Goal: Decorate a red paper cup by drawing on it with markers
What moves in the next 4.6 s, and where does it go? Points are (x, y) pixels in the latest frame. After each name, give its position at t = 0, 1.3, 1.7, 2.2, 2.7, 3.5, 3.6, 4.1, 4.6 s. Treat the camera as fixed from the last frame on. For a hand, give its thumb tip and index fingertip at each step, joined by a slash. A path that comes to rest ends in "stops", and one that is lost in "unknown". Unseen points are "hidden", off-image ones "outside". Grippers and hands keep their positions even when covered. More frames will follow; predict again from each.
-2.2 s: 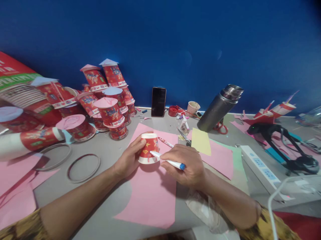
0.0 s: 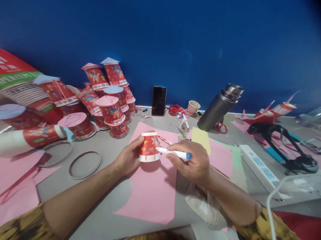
white marker with blue end: (174, 153) (175, 151) (175, 151) (172, 155) (173, 155) (171, 161) (171, 164) (170, 163) (178, 151)
left hand: (146, 136)/(154, 131) (146, 136)/(154, 132) (147, 137)/(153, 137) (149, 140)/(155, 140) (150, 141)/(156, 142) (150, 140)/(156, 141) (150, 140)/(156, 141) (150, 140)/(156, 141) (149, 140)/(156, 138)
right hand: (167, 153)/(166, 153) (172, 149)/(169, 153) (172, 149)/(168, 152) (169, 153)/(166, 156) (169, 154)/(165, 157) (165, 162)/(164, 163) (165, 164)/(163, 165) (165, 163)/(164, 164) (173, 149)/(171, 153)

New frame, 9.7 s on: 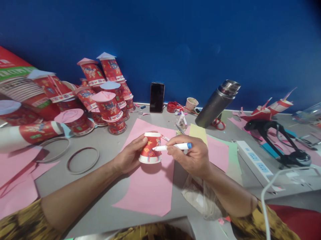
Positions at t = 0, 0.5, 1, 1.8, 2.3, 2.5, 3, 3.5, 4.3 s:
red paper cup: (151, 147) (148, 144) (148, 151) (144, 141) (147, 141) (147, 142) (147, 142) (146, 142) (144, 140)
white marker with blue end: (173, 147) (180, 138) (183, 131) (183, 124) (173, 140) (170, 141) (170, 141) (171, 142) (171, 144)
left hand: (150, 138)/(157, 138) (144, 132)/(156, 136) (146, 138)/(155, 142) (141, 130)/(152, 132) (144, 132)/(151, 130) (145, 132)/(152, 130) (145, 133)/(152, 131) (144, 133)/(152, 131) (143, 131)/(148, 131)
right hand: (167, 146)/(165, 150) (175, 136)/(176, 139) (182, 125)/(183, 133) (181, 120)/(180, 127) (163, 141)/(162, 143) (160, 143)/(157, 145) (160, 143)/(159, 144) (160, 143)/(159, 147) (161, 146)/(161, 148)

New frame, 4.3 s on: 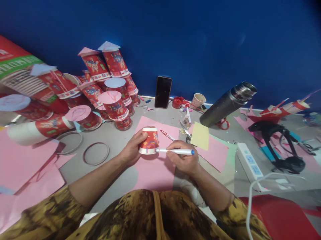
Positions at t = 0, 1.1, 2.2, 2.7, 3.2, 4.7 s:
red paper cup: (149, 141) (142, 132) (145, 137) stops
white marker with blue end: (175, 151) (162, 138) stops
white marker with red print: (168, 135) (166, 130) (168, 141) (167, 143) (167, 145) (168, 143)
left hand: (149, 133)/(153, 130) (139, 125)/(146, 127) (146, 127)/(147, 131) (147, 129)/(151, 132) (148, 130)/(152, 132) (142, 128)/(149, 131)
right hand: (166, 151)/(166, 153) (171, 137)/(172, 137) (167, 142)/(165, 142) (166, 144)/(163, 145) (166, 146)/(164, 147) (168, 142)/(166, 142)

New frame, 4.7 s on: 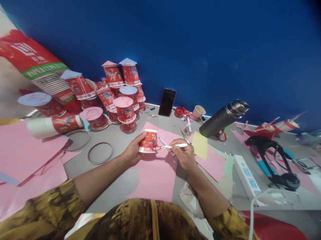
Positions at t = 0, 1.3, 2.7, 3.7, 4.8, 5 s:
white marker with red print: (171, 147) (170, 148) (171, 154) (170, 153) (184, 137) (184, 136)
left hand: (147, 132)/(153, 135) (153, 134)/(154, 137) (155, 135)/(156, 138) (156, 135)/(156, 139) (149, 131)/(153, 133) (150, 133)/(152, 132)
right hand: (171, 146)/(169, 146) (168, 150)/(166, 150) (169, 155)/(166, 155) (169, 153)/(166, 154) (188, 134)/(186, 134) (187, 134)/(183, 135)

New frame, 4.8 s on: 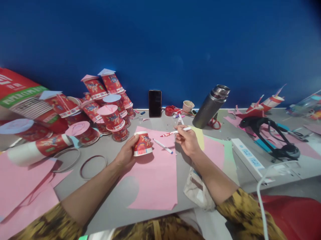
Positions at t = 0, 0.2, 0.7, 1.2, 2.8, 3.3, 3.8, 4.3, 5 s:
red paper cup: (142, 143) (143, 144) (144, 142) (147, 146) (166, 142) (166, 151) (143, 143) (146, 148) (146, 149)
white marker with red print: (175, 132) (175, 131) (176, 131) (163, 137) hidden hidden (184, 135) (171, 152) (166, 158)
left hand: (140, 134)/(145, 136) (141, 135)/(144, 135) (140, 133)/(144, 131) (144, 136)/(150, 135) (148, 147)/(148, 126) (155, 153)/(173, 138) (141, 152)/(142, 131) (143, 156)/(146, 134) (143, 158)/(147, 136)
right hand: (177, 127)/(177, 129) (176, 128)/(175, 130) (175, 129)/(171, 128) (152, 167)/(155, 134) (182, 132)/(162, 134) (181, 133)/(161, 140) (183, 132)/(175, 134) (164, 153)/(162, 153) (160, 159)/(157, 160)

